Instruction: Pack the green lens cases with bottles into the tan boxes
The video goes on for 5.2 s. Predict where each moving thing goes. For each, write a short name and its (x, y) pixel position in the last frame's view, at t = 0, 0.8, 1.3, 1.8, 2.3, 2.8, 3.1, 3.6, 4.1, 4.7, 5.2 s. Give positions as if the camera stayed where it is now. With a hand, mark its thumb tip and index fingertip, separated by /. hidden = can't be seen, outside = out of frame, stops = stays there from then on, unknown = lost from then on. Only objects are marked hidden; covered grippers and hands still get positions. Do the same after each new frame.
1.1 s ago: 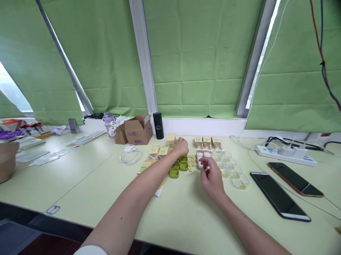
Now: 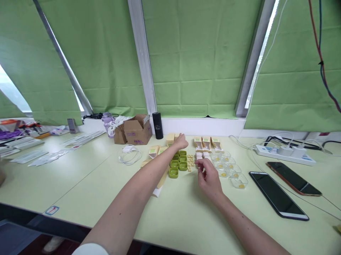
green lens case: (173, 173) (173, 173) (175, 174) (175, 174) (175, 174) (177, 175) (181, 177) (187, 176) (187, 169) (188, 163) (189, 163)
left hand: (190, 141)/(188, 137) (170, 161)/(173, 162) (173, 175)/(172, 174) (168, 177)/(169, 178) (169, 177)/(171, 178) (169, 180)/(172, 181) (175, 181)/(177, 182) (182, 182)/(182, 184) (181, 165)/(185, 162) (181, 165)/(187, 154) (186, 166)/(190, 158)
right hand: (201, 170)/(195, 165) (193, 180)/(188, 178) (193, 181)/(188, 179) (193, 181)/(189, 178) (193, 181)/(189, 178) (193, 181)/(188, 178) (192, 182)/(188, 174) (189, 182)/(187, 173) (193, 177)/(190, 167) (195, 168)/(197, 158) (194, 166)/(199, 157)

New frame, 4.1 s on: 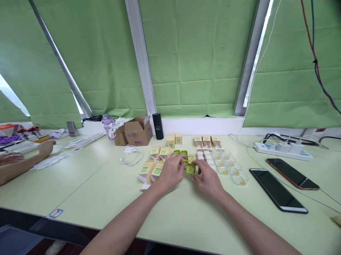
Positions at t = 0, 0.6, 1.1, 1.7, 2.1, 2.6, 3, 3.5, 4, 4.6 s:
green lens case: (189, 168) (190, 161) (191, 161) (190, 161) (190, 161) (190, 161) (192, 162) (192, 163) (183, 157) (184, 156)
left hand: (183, 164)/(187, 161) (183, 164)/(189, 153) (188, 165)/(192, 156) (189, 162)/(189, 156) (189, 160)/(188, 158) (188, 161)/(189, 164) (188, 165)/(189, 159) (189, 168)/(199, 160) (186, 162)/(185, 151) (188, 161)/(184, 148)
right hand: (195, 175)/(192, 165) (197, 167)/(198, 157) (196, 165)/(200, 156) (197, 164)/(199, 155) (195, 166)/(197, 155) (195, 165)/(196, 156) (197, 165)/(198, 157) (194, 165)/(195, 159) (197, 174)/(190, 173) (198, 172)/(191, 171)

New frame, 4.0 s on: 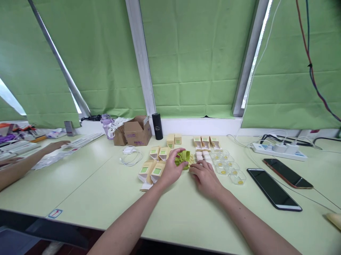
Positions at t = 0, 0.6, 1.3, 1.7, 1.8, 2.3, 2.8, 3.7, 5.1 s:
green lens case: (183, 157) (184, 156) (185, 158) (187, 160) (187, 160) (188, 160) (188, 161) (190, 165) (190, 166)
small yellow plastic insert: hidden (192, 165) (201, 158) (204, 160) (204, 160) (201, 158) (198, 160) (194, 163) (195, 166)
left hand: (185, 162)/(185, 151) (187, 161)/(184, 148) (188, 163)/(186, 152) (190, 164)/(188, 153) (190, 164)/(188, 153) (190, 164)/(189, 153) (191, 166)/(190, 154) (194, 171)/(196, 159) (195, 173)/(197, 161)
right hand: (196, 174)/(189, 173) (197, 171)/(190, 171) (202, 157)/(201, 156) (206, 154)/(206, 160) (206, 154)/(206, 159) (201, 158)/(202, 155) (198, 161)/(199, 160) (199, 165)/(195, 164) (198, 166)/(195, 169)

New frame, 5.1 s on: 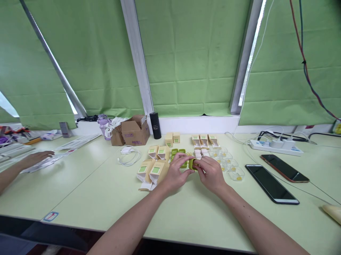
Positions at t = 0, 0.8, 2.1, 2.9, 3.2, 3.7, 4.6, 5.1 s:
left hand: (193, 170)/(195, 159) (191, 166)/(191, 154) (188, 161)/(188, 164) (187, 160)/(187, 164) (186, 160)/(187, 163) (186, 160)/(187, 163) (186, 163)/(187, 153) (189, 165)/(190, 155)
right hand: (196, 164)/(194, 167) (197, 166)/(193, 154) (194, 167)/(191, 156) (194, 166)/(191, 156) (194, 166)/(191, 156) (194, 166)/(191, 156) (196, 165)/(191, 152) (195, 165)/(190, 159)

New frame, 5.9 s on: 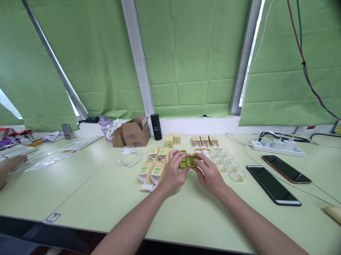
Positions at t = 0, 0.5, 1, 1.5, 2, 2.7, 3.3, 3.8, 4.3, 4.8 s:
green lens case: (189, 161) (188, 161) (188, 161) (189, 160) (190, 162) (181, 155) stops
small white bottle: hidden hidden hidden hidden hidden (209, 166) (209, 166) (205, 159) (201, 157) (200, 159)
left hand: (189, 166)/(191, 156) (191, 166)/(191, 156) (191, 166)/(191, 155) (186, 165)/(190, 154) (187, 166)/(194, 159) (185, 158)/(182, 148) (183, 159)/(181, 150) (182, 159)/(180, 150) (185, 161)/(181, 150) (186, 162)/(182, 151)
right hand: (195, 166)/(190, 161) (196, 166)/(189, 162) (196, 166)/(190, 162) (198, 160)/(197, 163) (197, 159)/(195, 164) (214, 166)/(209, 159) (215, 167)/(210, 164) (205, 162)/(205, 157) (204, 158)/(202, 155) (201, 161)/(201, 156)

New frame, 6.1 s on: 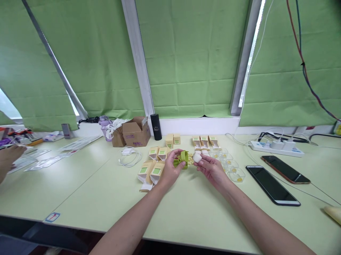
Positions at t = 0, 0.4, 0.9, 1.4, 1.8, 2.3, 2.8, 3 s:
green lens case: (182, 158) (184, 160) (185, 163) (186, 164) (187, 163) (187, 161) (189, 159) (189, 158)
left hand: (184, 162)/(182, 151) (188, 165)/(186, 154) (191, 168)/(190, 157) (192, 169)/(190, 158) (193, 170)/(190, 159) (192, 165)/(191, 155) (191, 165)/(193, 152) (189, 164)/(190, 151)
right hand: (198, 161)/(197, 155) (197, 160)/(196, 156) (195, 162)/(194, 160) (195, 161)/(194, 161) (195, 161)/(194, 162) (196, 161)/(193, 156) (196, 159)/(196, 158) (194, 161)/(195, 160)

